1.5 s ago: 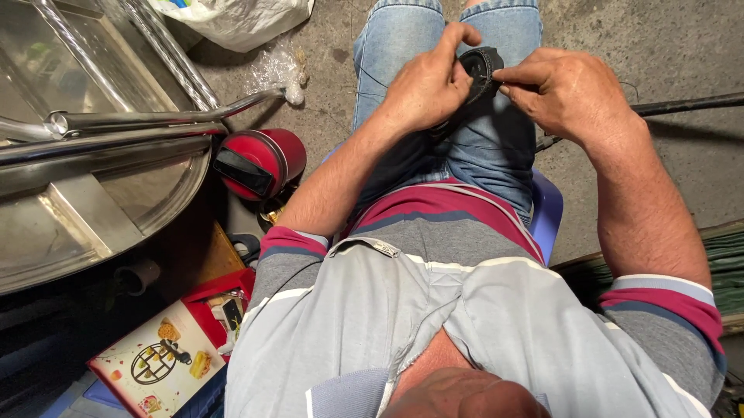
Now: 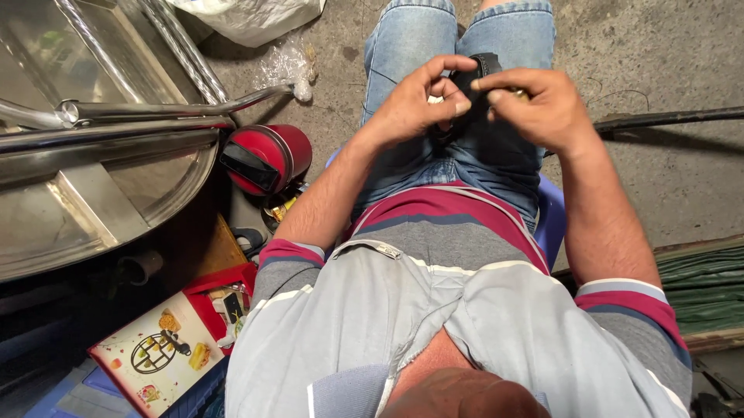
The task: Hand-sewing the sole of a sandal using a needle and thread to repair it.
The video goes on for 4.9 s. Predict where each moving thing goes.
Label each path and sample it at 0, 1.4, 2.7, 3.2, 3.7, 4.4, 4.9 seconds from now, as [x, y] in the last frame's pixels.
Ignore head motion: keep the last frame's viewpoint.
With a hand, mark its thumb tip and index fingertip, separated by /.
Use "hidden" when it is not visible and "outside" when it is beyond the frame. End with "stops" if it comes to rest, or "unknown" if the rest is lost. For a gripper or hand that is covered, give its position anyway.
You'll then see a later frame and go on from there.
black sandal: [474, 77] [472, 93] [456, 82] [468, 68] [463, 81] [472, 73] [471, 73]
brass-handled sewing awl: [514, 91] [536, 95] [518, 113] [528, 87] [494, 100] stops
thin black thread: [474, 98] [492, 90] [364, 132] [384, 121] [415, 93] [387, 98] [382, 105]
left hand: [466, 107]/[473, 68] [464, 105]/[477, 90] [463, 121]/[461, 78] [494, 115]/[496, 101] [402, 86]/[401, 83] [489, 105]/[488, 100] [483, 107]/[482, 106]
right hand: [493, 96]/[477, 85] [504, 94]/[504, 93] [488, 107]/[490, 106] [499, 95]/[505, 92] [516, 116]/[497, 98] [514, 115]/[502, 89] [511, 105]/[502, 93]

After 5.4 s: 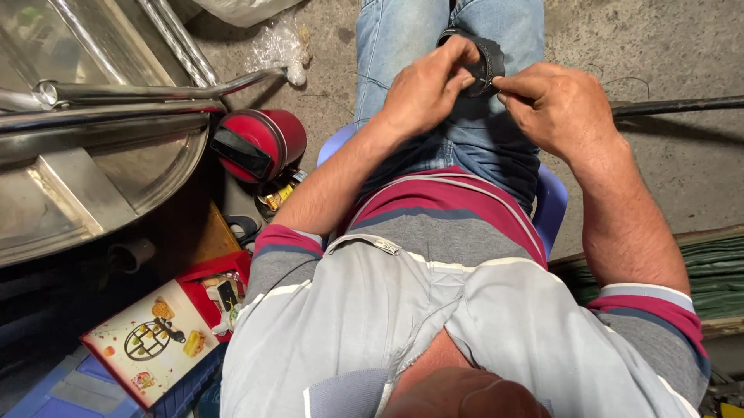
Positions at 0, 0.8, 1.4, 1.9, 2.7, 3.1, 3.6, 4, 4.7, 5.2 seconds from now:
black sandal: [481, 63] [472, 60] [468, 63] [466, 64] [471, 59] [471, 65] [462, 66] [466, 54] [474, 54] [481, 64]
brass-handled sewing awl: [493, 82] [554, 75] [489, 99] [510, 96] [542, 91] [544, 89] [499, 77] stops
thin black thread: [374, 84] [373, 87] [452, 89] [514, 91] [498, 85] [506, 87] [397, 69] [373, 66] stops
left hand: [466, 81]/[470, 62] [471, 100]/[491, 54] [461, 101]/[474, 43] [449, 101]/[459, 98] [471, 95]/[482, 74] [477, 95]/[482, 47] [335, 21]/outside [480, 91]/[477, 84] [492, 90]/[496, 83] [478, 72]/[489, 64]
right hand: [505, 95]/[497, 81] [518, 75]/[524, 89] [475, 98]/[469, 85] [726, 47]/outside [510, 88]/[508, 85] [514, 90]/[523, 100] [522, 89]/[501, 75] [526, 88]/[500, 73] [517, 80]/[509, 69] [510, 88]/[503, 74]

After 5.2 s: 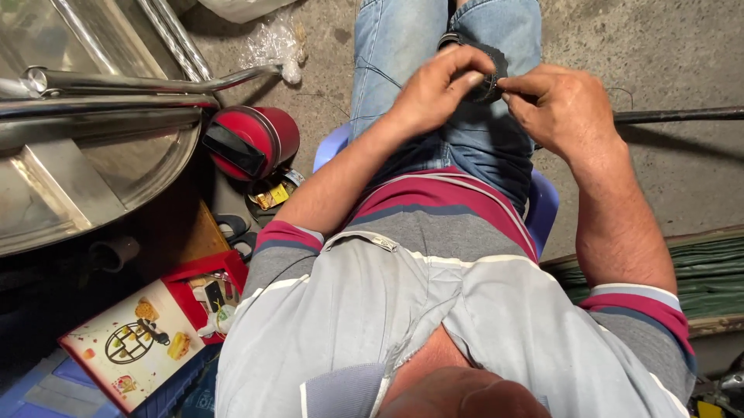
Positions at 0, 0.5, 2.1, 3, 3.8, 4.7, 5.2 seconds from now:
brass-handled sewing awl: [496, 85] hidden [562, 89] [549, 89] [501, 80] stops
thin black thread: [378, 72] [523, 83] [513, 90] [512, 84] [389, 70] [385, 69] [386, 82]
left hand: [478, 77]/[490, 70] [485, 82]/[512, 61] [453, 99]/[460, 99] [487, 95]/[498, 62] [491, 94]/[485, 83] [489, 99]/[488, 91] [488, 84]/[494, 82]
right hand: [508, 94]/[502, 80] [569, 99]/[555, 77] [555, 79]/[560, 42] [521, 87]/[528, 90] [531, 92]/[506, 77] [519, 91]/[506, 79] [517, 95]/[504, 83]

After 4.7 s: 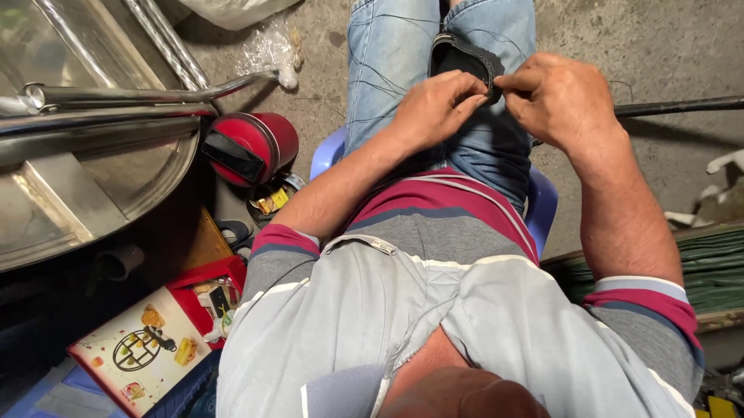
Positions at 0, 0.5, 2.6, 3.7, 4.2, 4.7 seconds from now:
brass-handled sewing awl: [496, 85] [497, 86] [551, 81] [546, 92] [533, 85] [514, 99]
thin black thread: [379, 77] [380, 90] [506, 91] [500, 88] [494, 87] [401, 73]
left hand: [483, 102]/[482, 95] [480, 89]/[487, 85] [445, 108]/[456, 104] [461, 114]/[467, 74] [462, 89]/[472, 77] [465, 109]/[468, 64]
right hand: [514, 93]/[500, 81] [511, 97]/[498, 85] [547, 70]/[547, 37] [512, 100]/[512, 75] [501, 89]/[505, 95] [487, 99]/[493, 102]

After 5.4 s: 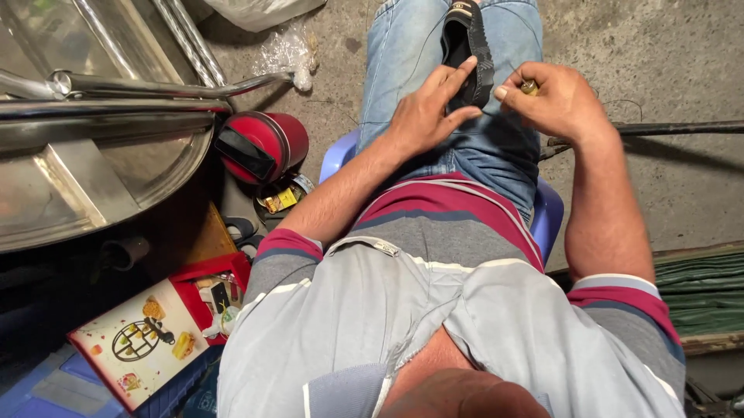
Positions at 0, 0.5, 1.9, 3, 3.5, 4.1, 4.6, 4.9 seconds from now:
brass-handled sewing awl: [528, 86] hidden [492, 88] [529, 89] [519, 86] [556, 81] [588, 77] [568, 83]
thin black thread: [407, 79] [385, 83] [386, 83] [516, 88] hidden hidden hidden hidden
left hand: [478, 110]/[475, 57] [273, 42]/[270, 35] [483, 98]/[485, 93] [479, 89]/[503, 74] [465, 98]/[481, 61] [456, 83]/[465, 70] [450, 108]/[459, 104] [449, 116]/[466, 120]
right hand: [498, 92]/[506, 98] [522, 96]/[507, 74] [513, 93]/[497, 84] [555, 108]/[541, 87] [489, 87]/[488, 88] [517, 67]/[516, 74] [577, 73]/[593, 34] [509, 94]/[509, 93]

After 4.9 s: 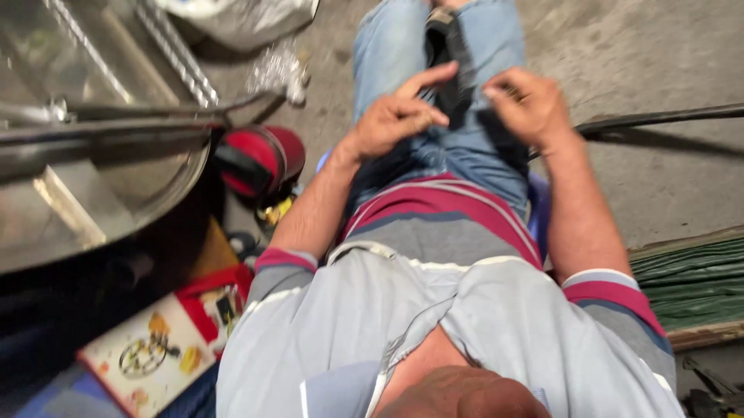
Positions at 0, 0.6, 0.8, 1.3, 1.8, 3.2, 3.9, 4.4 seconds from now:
brass-handled sewing awl: [542, 81] [510, 93] [507, 100] [470, 86] [470, 92] [472, 91] [510, 89] [490, 85]
thin black thread: hidden [476, 93] [478, 99] [383, 84] [374, 77] [372, 84] [371, 81] [445, 96]
left hand: [428, 121]/[445, 124] [446, 92]/[461, 75] [457, 108]/[459, 67] [332, 54]/[311, 34] [463, 103]/[464, 97] [451, 99]/[464, 72] [446, 102]/[457, 67] [444, 99]/[446, 65]
right hand: [487, 96]/[487, 94] [487, 99]/[485, 97] [485, 105]/[487, 102] [500, 97]/[474, 86] [494, 100]/[478, 85] [488, 104]/[477, 88] [481, 94]/[487, 101] [471, 84]/[467, 81]

